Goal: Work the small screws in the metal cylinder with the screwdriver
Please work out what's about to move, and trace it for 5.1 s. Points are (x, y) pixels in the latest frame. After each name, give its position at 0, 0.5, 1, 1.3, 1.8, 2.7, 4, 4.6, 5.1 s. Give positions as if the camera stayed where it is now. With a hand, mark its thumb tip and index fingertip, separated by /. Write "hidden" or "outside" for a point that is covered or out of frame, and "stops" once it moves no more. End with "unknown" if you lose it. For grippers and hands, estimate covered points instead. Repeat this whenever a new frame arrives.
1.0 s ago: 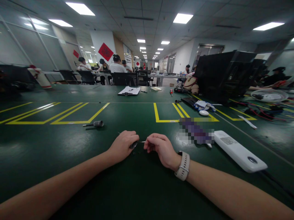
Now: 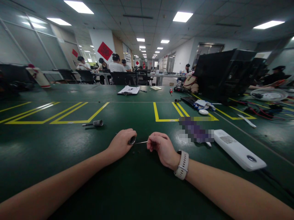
hollow metal cylinder: (132, 140) (129, 135) (127, 130) (126, 131) (131, 133) (132, 138) (129, 136) (130, 136) (132, 138)
purple-handled screwdriver: (148, 142) (155, 142) (153, 146) (152, 148) (151, 150) (147, 155) (149, 148) (150, 156) (146, 152)
left hand: (132, 141)/(134, 142) (135, 138)/(132, 136) (134, 135)/(132, 128) (135, 137)/(133, 129) (132, 137)/(136, 129) (135, 140)/(138, 131) (134, 136)/(134, 130) (134, 137)/(135, 130) (135, 139)/(137, 132)
right hand: (150, 138)/(149, 144) (152, 132)/(155, 143) (148, 136)/(151, 149) (147, 138)/(150, 152) (144, 142)/(149, 157) (140, 155)/(143, 163) (145, 139)/(141, 151) (142, 150)/(145, 164) (140, 152)/(136, 155)

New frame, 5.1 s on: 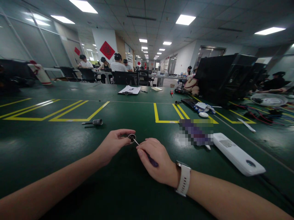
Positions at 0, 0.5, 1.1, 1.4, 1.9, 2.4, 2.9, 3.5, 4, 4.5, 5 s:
purple-handled screwdriver: (146, 153) (145, 153) (148, 146) (149, 146) (148, 148) (148, 148) (149, 146) (150, 147) (145, 150) (144, 152) (144, 153)
left hand: (134, 139)/(137, 132) (135, 138)/(137, 134) (132, 135)/(131, 130) (134, 140)/(133, 134) (134, 140)/(133, 135) (133, 142)/(134, 136) (134, 141)/(133, 135) (132, 136)/(132, 130) (134, 137)/(135, 132) stops
right hand: (140, 153)/(135, 155) (139, 153)/(134, 156) (145, 138)/(141, 149) (144, 138)/(141, 149) (142, 140)/(139, 150) (143, 141)/(139, 152) (145, 140)/(143, 150) (146, 141)/(143, 150) (141, 149)/(137, 149) (140, 153)/(136, 154) (139, 154)/(136, 154)

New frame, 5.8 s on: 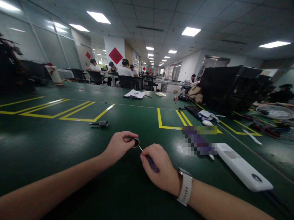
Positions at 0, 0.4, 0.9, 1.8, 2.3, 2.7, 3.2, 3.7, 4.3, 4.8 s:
hollow metal cylinder: (136, 143) (135, 142) (135, 142) (131, 139) (133, 143) (133, 146) (133, 147) (134, 149) stops
purple-handled screwdriver: (148, 158) (147, 158) (147, 159) (150, 150) (150, 153) (150, 154) (150, 147) (152, 153) (152, 154) (149, 148)
left hand: (138, 142)/(139, 137) (139, 143)/(139, 137) (138, 143)/(139, 137) (137, 142)/(135, 139) (139, 143)/(135, 145) (136, 146)/(136, 147) (136, 147)/(136, 149) (135, 148)/(136, 151) stops
right hand: (144, 159)/(141, 160) (143, 159)/(141, 160) (143, 160)/(140, 161) (145, 151)/(146, 151) (143, 155)/(142, 154) (145, 155)/(143, 157) (150, 146)/(147, 148) (147, 153)/(144, 156) (147, 153)/(145, 157) (151, 147)/(148, 149)

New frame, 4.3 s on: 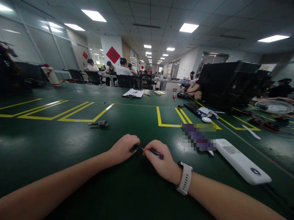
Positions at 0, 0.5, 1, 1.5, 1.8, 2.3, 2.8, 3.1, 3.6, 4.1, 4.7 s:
purple-handled screwdriver: (151, 152) (149, 146) (149, 147) (149, 148) (149, 148) (150, 147) (148, 149) (148, 152) (151, 146) (149, 145) (152, 148)
right hand: (147, 151)/(145, 155) (150, 145)/(148, 147) (149, 146)/(146, 149) (150, 146)/(147, 148) (151, 145)/(148, 149) (144, 148)/(141, 150) (144, 150)/(140, 150) (144, 152)/(140, 153) (149, 147)/(145, 149) (149, 145)/(146, 147) (147, 149)/(144, 152)

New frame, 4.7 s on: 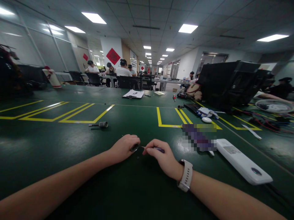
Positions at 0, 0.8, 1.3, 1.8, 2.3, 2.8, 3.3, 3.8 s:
right hand: (148, 150)/(144, 153) (146, 149)/(143, 152) (146, 149)/(143, 152) (150, 146)/(147, 148) (149, 147)/(147, 150) (149, 148)/(146, 151) (151, 144)/(150, 145) (152, 144)/(150, 145)

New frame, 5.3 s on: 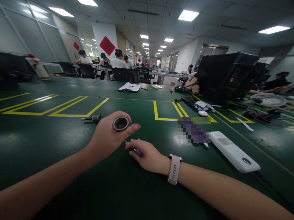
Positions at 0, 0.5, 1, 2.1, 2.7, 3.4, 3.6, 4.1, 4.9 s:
hollow metal cylinder: (120, 123) (118, 130) (134, 136) (145, 150) (145, 155) (145, 155) (145, 155) (145, 155) (143, 148)
purple-handled screwdriver: (134, 149) (160, 183) (169, 148) (175, 148) (169, 179) (170, 185) (169, 185) (167, 181) (168, 156)
left hand: (139, 125)/(129, 125) (136, 131)/(132, 133) (134, 138)/(142, 131) (147, 151)/(150, 143) (151, 155)/(153, 148) (151, 154)/(153, 148) (151, 154)/(154, 148) (151, 154)/(153, 147) (149, 149)/(147, 141)
right hand: (131, 154)/(124, 151) (162, 188)/(149, 196) (167, 137)/(168, 147) (178, 145)/(174, 151) (160, 183)/(156, 180) (159, 187)/(157, 185) (159, 186)/(155, 184) (158, 186)/(154, 182) (163, 151)/(167, 161)

